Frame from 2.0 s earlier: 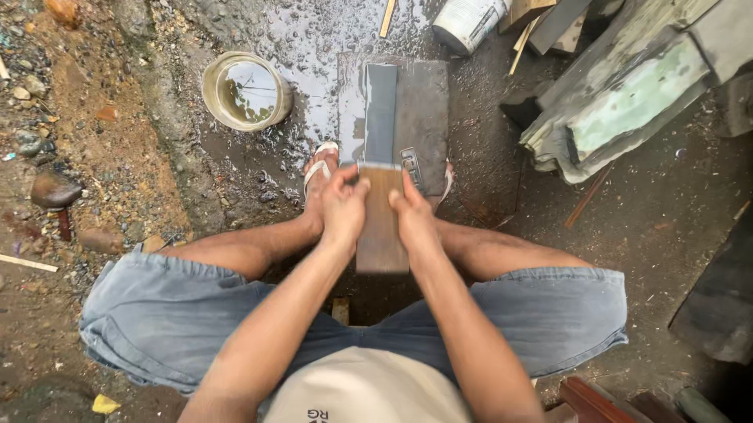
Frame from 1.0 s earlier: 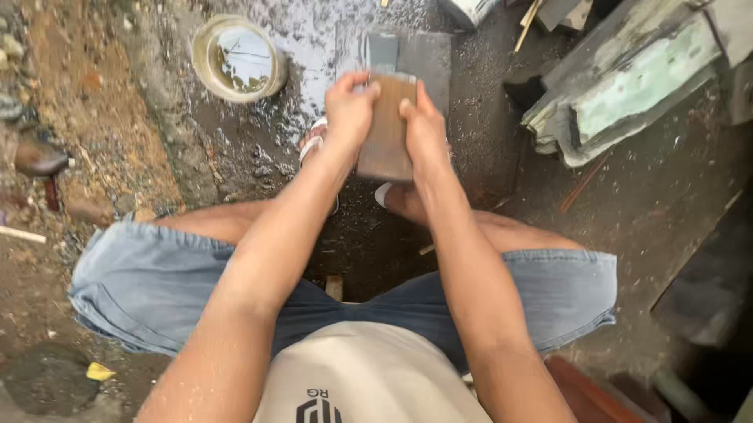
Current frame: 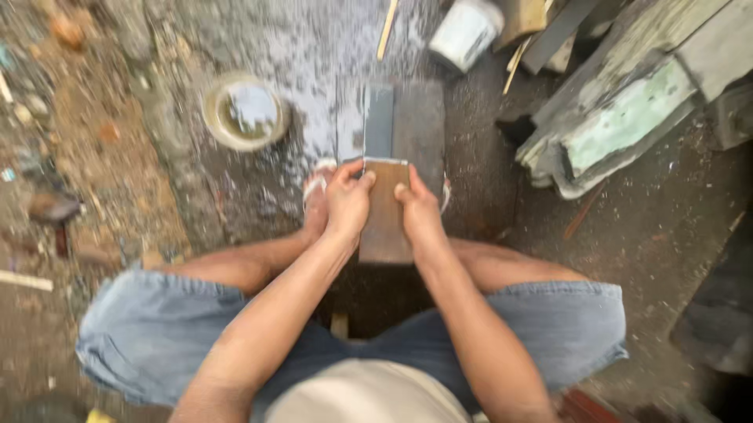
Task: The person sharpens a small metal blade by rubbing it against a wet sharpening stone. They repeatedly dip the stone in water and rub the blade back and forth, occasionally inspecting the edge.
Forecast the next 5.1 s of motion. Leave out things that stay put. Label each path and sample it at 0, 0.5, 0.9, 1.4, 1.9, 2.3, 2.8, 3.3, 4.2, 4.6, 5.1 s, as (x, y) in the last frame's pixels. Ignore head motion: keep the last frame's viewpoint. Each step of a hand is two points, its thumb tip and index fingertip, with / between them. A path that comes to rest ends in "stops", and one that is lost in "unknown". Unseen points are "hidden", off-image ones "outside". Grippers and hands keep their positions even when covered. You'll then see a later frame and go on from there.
wooden holder with metal blade: (386, 211) (371, 239) (368, 237) (373, 197) (380, 159) (390, 165) (386, 188) (369, 229) (369, 194) (363, 195) (365, 160)
left hand: (373, 167)/(367, 154) (356, 187)/(350, 176) (348, 176)/(343, 165) (358, 155)/(356, 152) (367, 136)/(362, 125) (380, 149)/(373, 138) (376, 148)/(366, 137) (356, 166)/(349, 152) (354, 157)/(345, 145) (348, 147)/(334, 142) (349, 144)/(343, 136)
right hand: (396, 181)/(406, 158) (379, 194)/(392, 168) (374, 190)/(383, 165) (384, 179)/(391, 146) (396, 168)/(406, 146) (405, 177)/(415, 155) (401, 166)/(411, 141) (380, 180)/(390, 156) (380, 171)/(390, 146) (374, 157)/(385, 134) (377, 158)/(386, 135)

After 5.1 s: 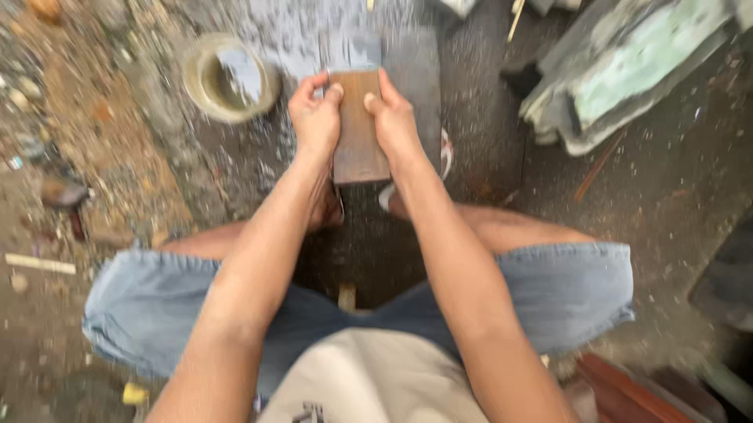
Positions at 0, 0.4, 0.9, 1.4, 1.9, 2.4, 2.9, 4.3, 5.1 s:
wooden holder with metal blade: (358, 126) (354, 127) (358, 150) (382, 197) (386, 173) (382, 128) (376, 133) (361, 203) (362, 202)
left hand: (339, 108)/(333, 101) (334, 112)/(328, 106) (337, 108)/(329, 98) (365, 142)/(361, 129) (375, 125)/(365, 110) (368, 104)/(361, 90) (359, 97)/(355, 84) (340, 149)/(333, 135) (339, 137)/(331, 126)
right hand: (369, 123)/(379, 96) (366, 127)/(373, 102) (373, 129)/(384, 104) (388, 154)/(398, 127) (398, 139)/(410, 111) (397, 133)/(408, 112) (390, 123)/(405, 94) (367, 150)/(376, 124) (367, 152)/(375, 126)

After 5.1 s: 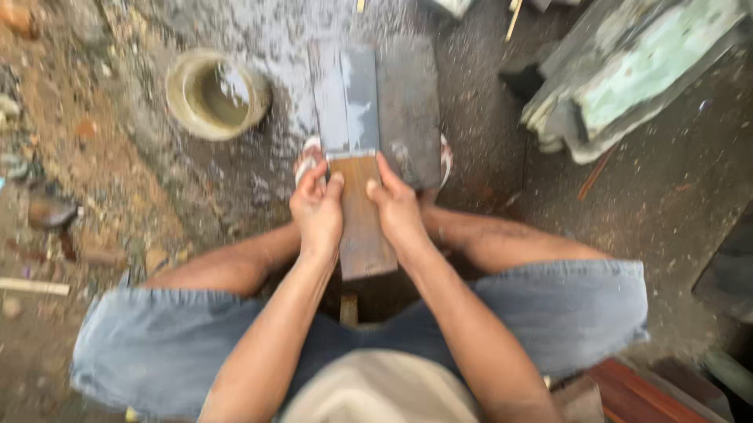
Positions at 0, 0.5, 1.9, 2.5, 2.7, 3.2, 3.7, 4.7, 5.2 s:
wooden holder with metal blade: (361, 216) (361, 176) (381, 150) (383, 200) (378, 142) (381, 190) (386, 215) (347, 133) (355, 153)
left hand: (334, 151)/(325, 139) (337, 131)/(322, 120) (366, 118)/(362, 107) (367, 142)/(360, 126) (358, 101)/(353, 91) (360, 141)/(355, 129) (370, 160)/(364, 145) (324, 123)/(317, 116) (333, 116)/(325, 103)
right hand: (364, 165)/(371, 137) (366, 137)/(368, 108) (399, 149)/(410, 123) (392, 159)/(402, 128) (390, 133)/(403, 105) (393, 159)/(403, 129) (394, 164)/(406, 136) (360, 131)/(368, 106) (365, 129)/(376, 103)

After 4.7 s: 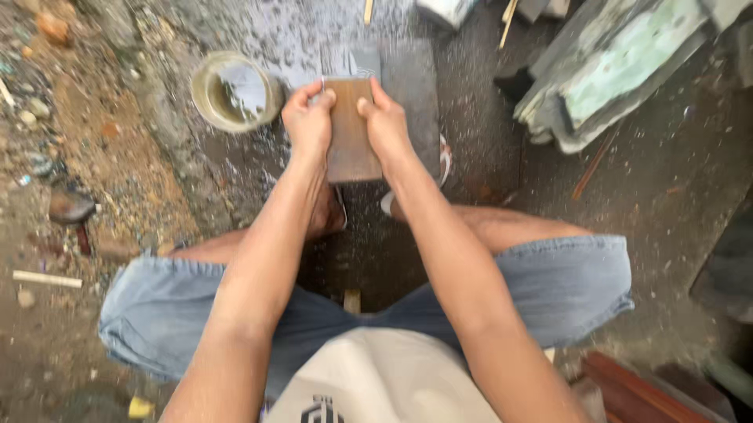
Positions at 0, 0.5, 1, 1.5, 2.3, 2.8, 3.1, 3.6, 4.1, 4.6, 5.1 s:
wooden holder with metal blade: (352, 129) (359, 148) (380, 154) (396, 183) (443, 207) (438, 220) (439, 213) (433, 225) (435, 221) (428, 220) (412, 208)
left hand: (330, 120)/(324, 113) (339, 113)/(331, 102) (359, 118)/(348, 93) (369, 198)/(352, 161) (437, 263)/(440, 219) (428, 255)/(434, 217) (431, 243)/(435, 199) (421, 227)/(412, 171) (419, 221)/(390, 159) (411, 224)/(383, 161) (425, 256)/(385, 168)
right hand: (364, 126)/(372, 105) (368, 125)/(379, 102) (395, 128)/(414, 85) (413, 184)/(440, 139) (431, 194)/(396, 152) (429, 193)/(397, 154) (430, 195)/(398, 158) (429, 197)/(400, 163) (416, 194)/(387, 164) (419, 193)/(393, 167) (423, 195)/(402, 170)

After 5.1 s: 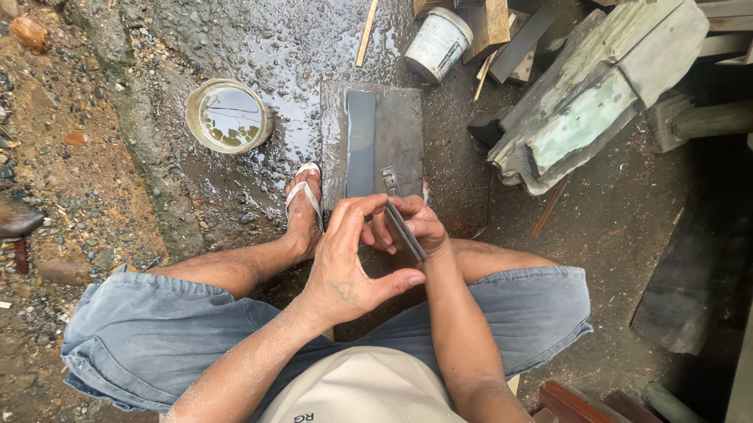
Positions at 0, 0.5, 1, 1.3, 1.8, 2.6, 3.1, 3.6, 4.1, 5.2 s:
wooden holder with metal blade: (405, 236) (392, 230) (371, 218) (362, 216) (364, 220) (348, 206) (349, 234) (344, 194) (349, 150) (368, 222)
left hand: (418, 281)/(384, 198) (396, 264)/(380, 190) (345, 198)/(327, 165) (350, 195)/(333, 168) (349, 194)/(336, 174) (329, 175)/(320, 158) (328, 188)/(319, 169) (329, 158)/(316, 142) (337, 135)/(327, 117) (353, 178)/(344, 161)
right hand: (412, 225)/(395, 201) (403, 224)/(388, 192) (381, 198)/(392, 167) (372, 195)/(384, 170) (373, 200)/(383, 175) (358, 178)/(368, 158) (357, 186)/(366, 165) (354, 166)/(365, 142) (361, 148)/(362, 137) (376, 180)/(387, 155)

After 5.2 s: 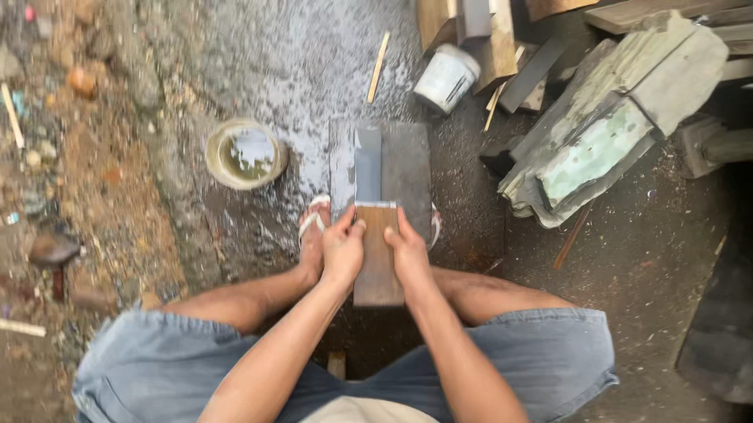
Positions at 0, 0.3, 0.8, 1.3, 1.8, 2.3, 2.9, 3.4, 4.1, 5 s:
wooden holder with metal blade: (378, 254) (378, 233) (379, 266) (376, 246) (381, 196) (375, 197) (360, 266) (357, 225) (377, 261) (379, 257)
left hand: (363, 210)/(355, 193) (364, 194)/(357, 177) (365, 218)/(360, 200) (361, 211)/(353, 195) (367, 184)/(365, 173) (362, 176)/(358, 161) (341, 215)/(332, 197) (340, 187)/(334, 170) (358, 197)/(349, 182) (369, 209)/(362, 194)
right hand: (385, 212)/(397, 187) (388, 209)/(399, 187) (387, 226)/(394, 200) (385, 214)/(396, 191) (393, 197)/(404, 178) (388, 182)/(395, 163) (367, 221)/(377, 196) (366, 195)/(376, 170) (384, 220)/(396, 196) (389, 220)/(399, 191)

